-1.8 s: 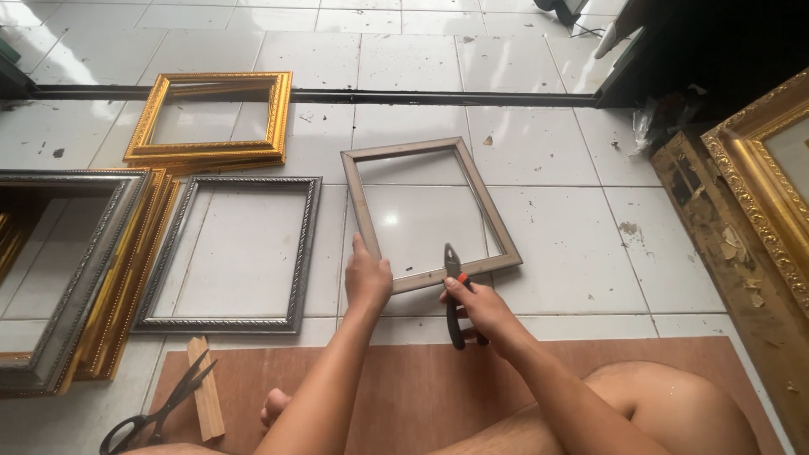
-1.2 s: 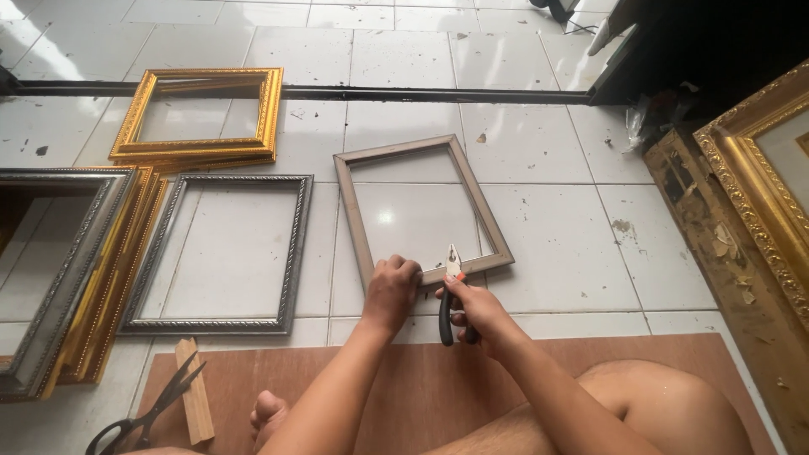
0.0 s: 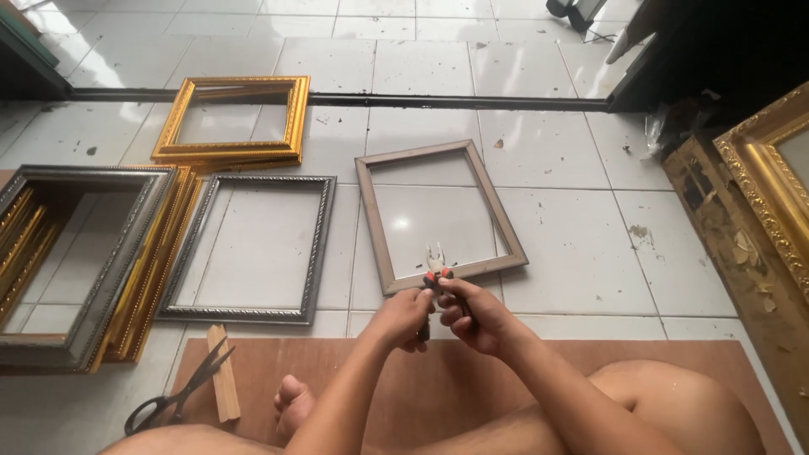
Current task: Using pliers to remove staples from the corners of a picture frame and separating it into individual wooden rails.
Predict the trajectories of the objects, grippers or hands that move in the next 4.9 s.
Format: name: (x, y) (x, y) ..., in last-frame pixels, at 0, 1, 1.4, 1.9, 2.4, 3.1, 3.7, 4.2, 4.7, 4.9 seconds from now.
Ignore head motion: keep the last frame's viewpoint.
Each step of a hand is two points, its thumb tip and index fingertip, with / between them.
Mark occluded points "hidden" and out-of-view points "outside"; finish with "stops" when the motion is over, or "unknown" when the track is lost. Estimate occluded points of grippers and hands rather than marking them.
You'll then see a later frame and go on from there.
black and orange pliers: (437, 283) (440, 285) (437, 282) (483, 258) (523, 258) (540, 255) stops
dark silver picture frame with tan back: (437, 214) (434, 210) (432, 209) (427, 203) (424, 196) (419, 203) (400, 196) (356, 158) (428, 225) (424, 227)
left hand: (430, 295)/(433, 314) (390, 271)/(370, 265) (389, 271)/(372, 260) (379, 260)/(360, 246) (414, 240)/(363, 252) (410, 259)/(382, 264) (380, 224)/(360, 230) (334, 164)/(336, 162) (466, 298)/(456, 283) (455, 304)/(451, 289)
right hand: (436, 276)/(433, 286) (437, 277)/(421, 286) (432, 288)/(433, 302) (472, 267)/(478, 275) (514, 272)/(541, 272) (509, 242)/(503, 243) (473, 252)/(468, 257) (444, 266)/(469, 240) (531, 244)/(507, 252) (516, 249)/(519, 249)

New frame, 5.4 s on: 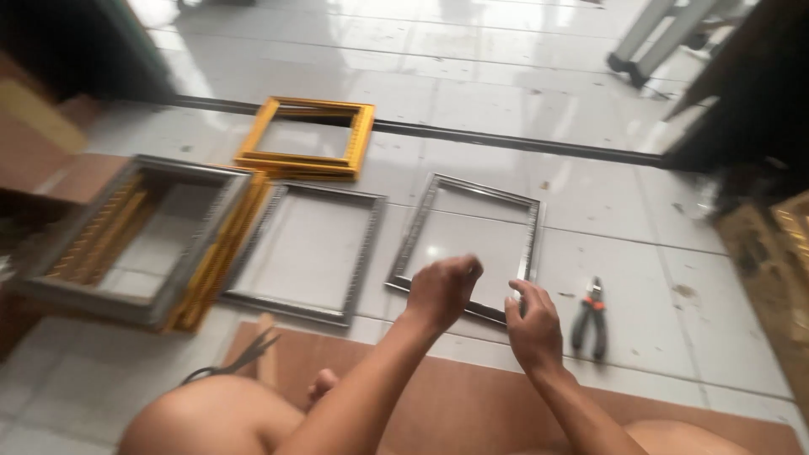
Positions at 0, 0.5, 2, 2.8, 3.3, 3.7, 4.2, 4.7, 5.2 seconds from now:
dark silver picture frame with tan back: (471, 248) (471, 248) (467, 245) (464, 231) (467, 234) (480, 236) (490, 215) (489, 231) (521, 203)
small wooden block: (268, 350) (268, 350) (560, 298) (524, 244) stops
black scissors: (236, 363) (233, 363) (240, 344) stops
left hand: (474, 274)/(468, 277) (211, 358)/(206, 354) (467, 317)/(477, 309) (464, 297)/(473, 291) (490, 315)/(479, 296) (482, 289)/(464, 267) (434, 243)/(468, 263) (434, 252)/(459, 278) (451, 236)/(474, 247)
right hand: (510, 300)/(509, 284) (261, 389)/(245, 384) (540, 330)/(557, 331) (524, 324)/(530, 320) (499, 263)/(505, 278) (524, 257)/(517, 267) (556, 253)/(532, 266) (549, 255)/(533, 278) (577, 240)/(540, 262)

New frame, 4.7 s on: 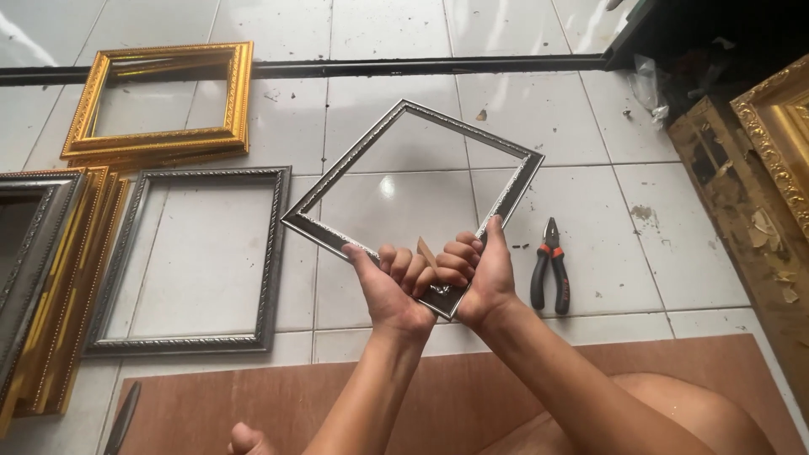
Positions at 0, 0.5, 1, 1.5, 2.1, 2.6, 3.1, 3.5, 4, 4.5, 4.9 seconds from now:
dark silver picture frame with tan back: (415, 202) (449, 157) (419, 147) (396, 162) (368, 196) (416, 241) (438, 159) (421, 185) hidden hidden hidden
small wooden block: (427, 254) (427, 254) (427, 254) (427, 254) (372, 386) (408, 369) stops
dark silver frame rail: hidden hidden hidden hidden hidden hidden hidden hidden (334, 252) (354, 271) (379, 268)
dark silver frame rail: hidden hidden hidden hidden hidden hidden hidden hidden (310, 128) (332, 173) (341, 167)
dark silver frame rail: hidden hidden hidden hidden hidden hidden hidden hidden (545, 200) (513, 203) (514, 211)
dark silver frame rail: hidden hidden hidden hidden hidden hidden hidden hidden (540, 81) (498, 83) (535, 99)
left hand: (349, 244)/(386, 275) (367, 218)/(403, 221) (321, 217)/(346, 220) (320, 229)/(354, 217) (262, 210)/(291, 217) (296, 207)/(326, 213) (355, 217)/(399, 221) (341, 235)/(384, 264) (315, 225)/(359, 249) (372, 251)/(355, 267) (415, 229)/(386, 253)
right hand: (495, 214)/(478, 249) (524, 196)/(483, 232) (493, 189)/(470, 191) (435, 237)/(432, 218) (414, 336)/(406, 341) (504, 213)/(484, 229) (518, 197)/(487, 200) (501, 209)/(481, 236) (538, 194)/(511, 222) (511, 206)/(475, 228) (515, 211)/(473, 219)

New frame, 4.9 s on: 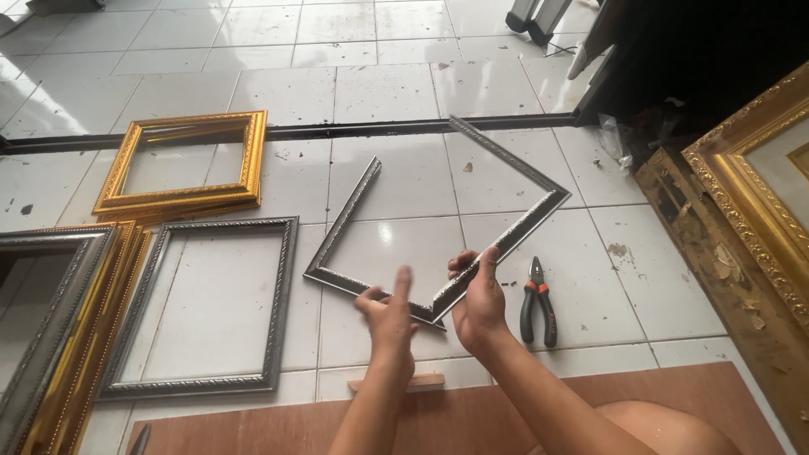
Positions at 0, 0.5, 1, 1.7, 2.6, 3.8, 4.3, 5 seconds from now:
dark silver frame rail: (372, 297) (372, 297) (372, 297) (372, 297) (372, 297) (476, 248) (485, 261) (450, 265)
dark silver frame rail: (344, 216) (344, 216) (344, 216) (344, 216) (344, 216) (369, 258) (354, 271) (352, 276)
dark silver frame rail: (499, 250) (442, 248) (350, 262) (363, 283) (435, 234) (436, 247) stops
dark silver frame rail: (509, 155) (513, 202) (460, 222) (473, 263) (455, 240) hidden hidden hidden
left hand: (411, 269)/(386, 292) (359, 256)/(349, 254) (360, 246)/(383, 251) (344, 273)/(382, 286) (411, 288)/(405, 266) (380, 248)/(354, 247) (350, 268)/(380, 271) (368, 282)/(365, 280)
right hand: (500, 250)/(464, 259) (504, 224)/(487, 224) (440, 278)/(430, 256) (481, 250)/(470, 261) (440, 271)/(462, 255) (454, 239)/(440, 249) (494, 241)/(467, 252) (447, 255)/(439, 253)

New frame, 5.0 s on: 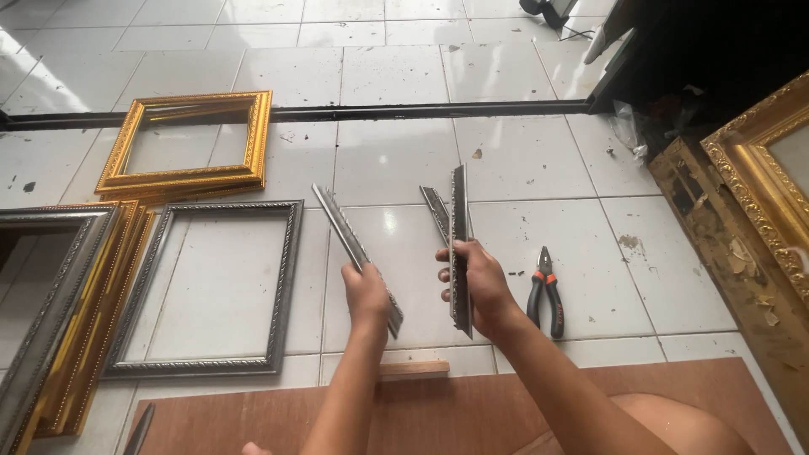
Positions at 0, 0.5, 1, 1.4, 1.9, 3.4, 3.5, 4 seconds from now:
black and orange pliers: (545, 286) (545, 286) (547, 285) (540, 279) (449, 273) (450, 279) stops
dark silver frame rail: (460, 252) (439, 262) (407, 302) (315, 356) (327, 287) (323, 276) stops
dark silver frame rail: (358, 260) (368, 246) (370, 263) stops
left hand: (373, 267)/(371, 265) (400, 286)/(363, 243) (435, 290)/(436, 269) (381, 312)/(373, 304) (375, 271)/(362, 260) (373, 278)/(360, 265) (374, 279)/(361, 267) (374, 279)/(366, 259)
right hand: (456, 241)/(447, 240) (431, 262)/(433, 253) (530, 286)/(543, 292) (538, 273)/(541, 288) (442, 292)/(437, 291) (450, 293)/(459, 311) (450, 291)/(456, 311) (454, 294)/(467, 313)

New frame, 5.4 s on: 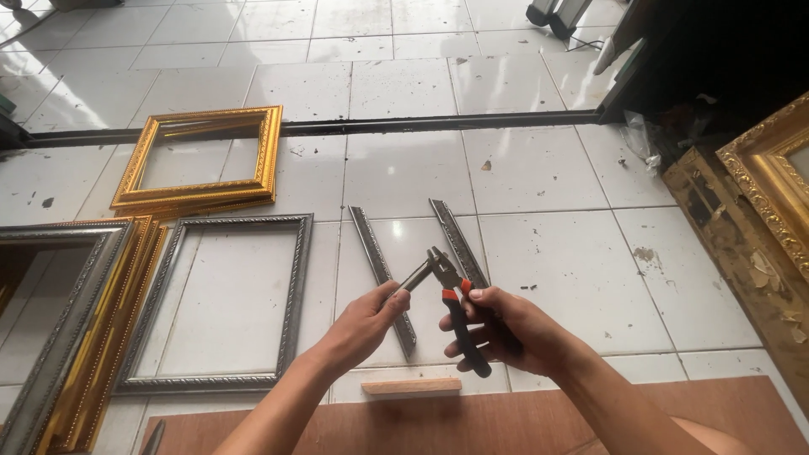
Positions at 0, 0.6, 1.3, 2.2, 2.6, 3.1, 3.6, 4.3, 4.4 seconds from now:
black and orange pliers: (458, 298) (460, 299) (465, 296) (466, 308) (476, 327) (509, 288) (458, 281) (435, 284) (452, 280)
dark silver frame rail: (379, 307) (373, 305) (373, 301) (338, 285) (330, 292) (303, 282) (384, 317) (388, 332) (380, 326)
left hand: (406, 289)/(405, 314) (402, 290)/(386, 314) (402, 287)/(395, 310) (382, 289)/(372, 272) (385, 306)/(365, 291) (342, 280)/(313, 290) (436, 308)/(401, 304) (431, 328)/(418, 301) (427, 302)/(411, 305)
right hand: (470, 292)/(474, 318) (470, 291)/(473, 319) (479, 285)/(485, 319) (469, 301)/(484, 329) (477, 315)/(494, 340) (505, 281)/(508, 306) (456, 291)/(452, 309) (427, 285)/(432, 301) (450, 281)/(447, 297)

